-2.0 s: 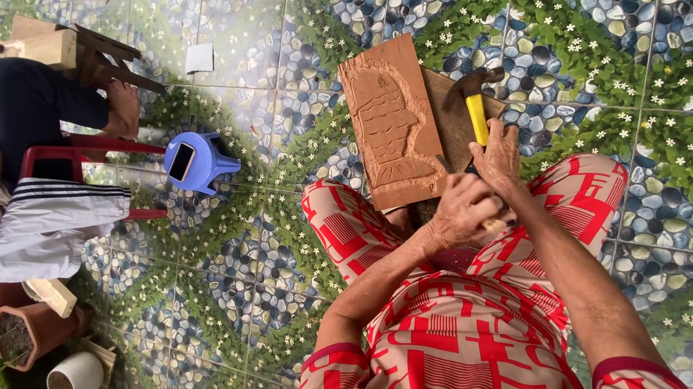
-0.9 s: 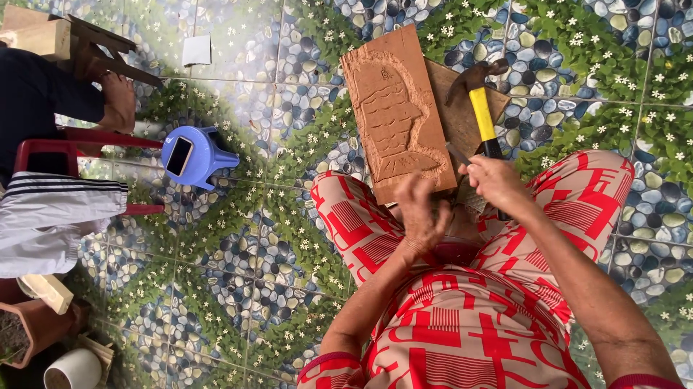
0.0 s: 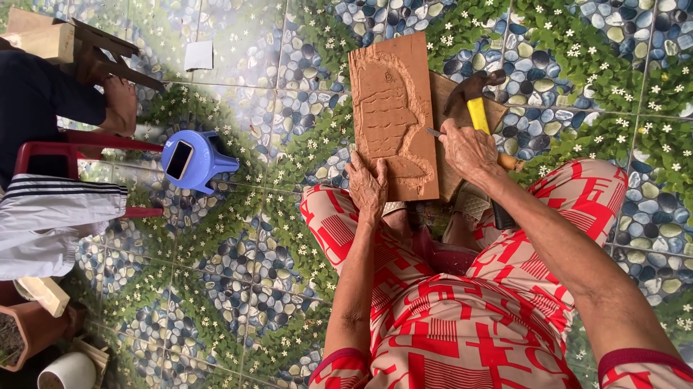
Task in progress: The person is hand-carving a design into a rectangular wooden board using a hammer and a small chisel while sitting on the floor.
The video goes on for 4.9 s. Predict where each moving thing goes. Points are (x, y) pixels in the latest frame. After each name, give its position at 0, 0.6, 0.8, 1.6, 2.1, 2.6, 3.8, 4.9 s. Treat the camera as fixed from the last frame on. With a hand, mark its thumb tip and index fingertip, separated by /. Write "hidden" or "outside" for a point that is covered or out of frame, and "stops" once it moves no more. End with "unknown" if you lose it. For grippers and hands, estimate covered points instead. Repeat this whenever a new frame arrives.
carved wooden board: (394, 117) (395, 129) (395, 129) (394, 133) (398, 141) stops
wooden-handled chisel: (474, 148) (469, 138) (470, 138) (466, 148) (469, 155) (469, 166) (478, 171) (468, 175)
left hand: (379, 161)/(355, 152) (396, 171)/(367, 169) (409, 177)/(369, 170) (414, 177)/(375, 176) (423, 183)/(387, 186) (426, 183)/(390, 187) (422, 183)/(387, 183) (420, 183)/(385, 183)
right hand: (444, 140)/(448, 137) (434, 135)/(442, 132) (437, 139)/(442, 134) (440, 145)/(441, 145) (439, 151)/(439, 151) (440, 161)/(442, 158) (448, 175)/(449, 173) (436, 171)/(443, 173)

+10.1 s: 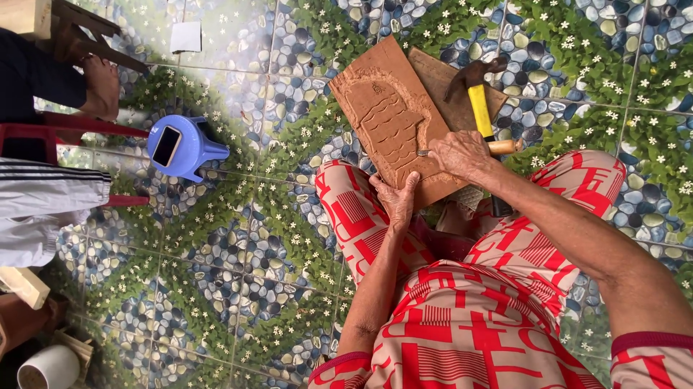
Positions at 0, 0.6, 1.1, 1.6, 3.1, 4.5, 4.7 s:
carved wooden board: (397, 123) (399, 123) (400, 124) (401, 122) (397, 108) stops
wooden-handled chisel: (469, 149) (469, 141) (462, 135) (467, 136) (462, 156) (475, 169) (471, 164)
left hand: (420, 169)/(383, 168) (419, 169)/(383, 169) (421, 168)/(385, 168) (420, 169)/(384, 168) (396, 160)/(362, 144) stops

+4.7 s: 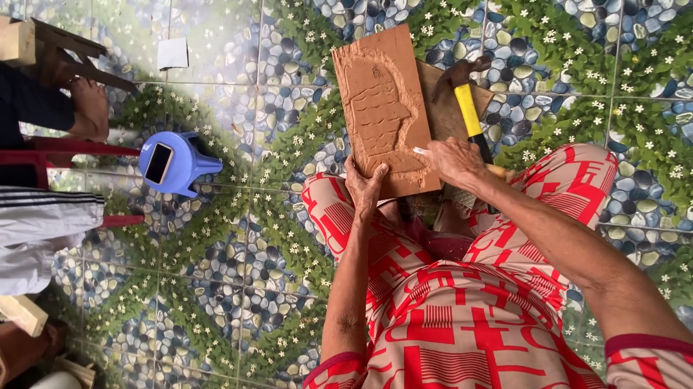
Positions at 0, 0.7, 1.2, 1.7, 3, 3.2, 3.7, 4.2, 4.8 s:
wooden-handled chisel: (463, 163) (466, 164) (469, 174) (454, 165) (449, 172) (452, 169) (434, 180) (440, 166) (452, 165)
left hand: (390, 163)/(354, 151) (387, 164)/(353, 152) (386, 164)/(353, 152) (387, 165)/(353, 154) (409, 142)/(413, 133) (407, 146)/(393, 117) (408, 170)/(381, 146) (413, 169)/(381, 147) (416, 168)/(382, 146)
right hand: (433, 163)/(440, 165) (432, 155)/(443, 162) (424, 163)/(431, 166) (418, 162)/(422, 165) (427, 172)/(422, 150) (429, 163)/(422, 147) (416, 180)/(406, 153) (431, 168)/(410, 154) (448, 159)/(421, 144)

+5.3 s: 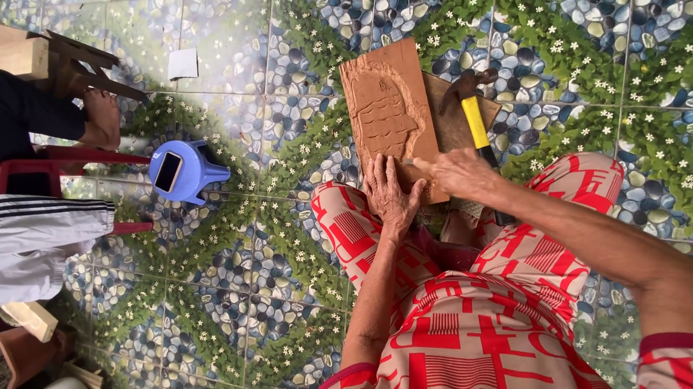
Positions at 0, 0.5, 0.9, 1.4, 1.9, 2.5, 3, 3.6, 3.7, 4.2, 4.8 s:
wooden-handled chisel: (450, 174) (456, 180) (452, 178) (465, 184) (476, 188) (454, 178) (451, 179) (470, 185) (480, 179) (500, 238) (458, 201)
left hand: (423, 180)/(391, 159) (423, 182)/(390, 159) (422, 181)/(390, 160) (423, 181)/(390, 160) (423, 181)/(390, 159) (424, 180)/(391, 158) (424, 181)/(391, 159) (423, 181)/(391, 158) (422, 180)/(390, 158) (459, 212)/(465, 192) (415, 176)/(381, 159)
right hand: (444, 174)/(421, 161) (451, 178)/(424, 162) (448, 177)/(422, 160) (459, 185)/(435, 167) (471, 184)/(446, 169) (449, 177)/(425, 159) (443, 181)/(421, 162) (463, 183)/(442, 168) (471, 184)/(448, 166) (483, 236)/(477, 223) (450, 204)/(439, 180)

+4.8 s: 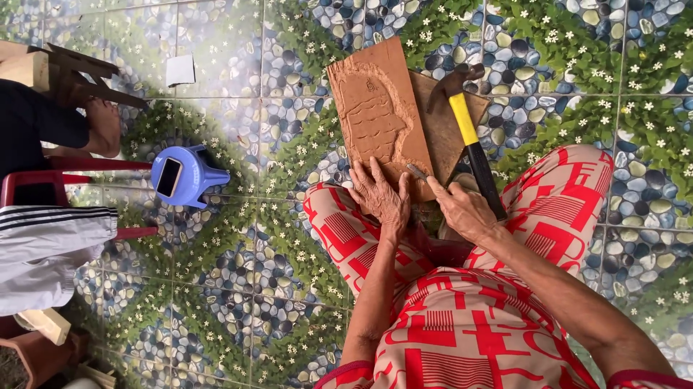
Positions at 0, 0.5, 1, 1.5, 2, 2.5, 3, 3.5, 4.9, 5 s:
wooden-handled chisel: (449, 198) (460, 190) (464, 185) (442, 185) (453, 182) (451, 175) (445, 174) (447, 177) (471, 187) (468, 180)
right hand: (442, 201)/(430, 177) (462, 198)/(440, 176) (457, 191)/(444, 171) (429, 183)/(430, 169) (452, 189)/(433, 169) (453, 184)/(424, 158) (444, 182)/(422, 159) (447, 187)/(429, 171) (471, 202)/(452, 178) (467, 198)/(449, 171)

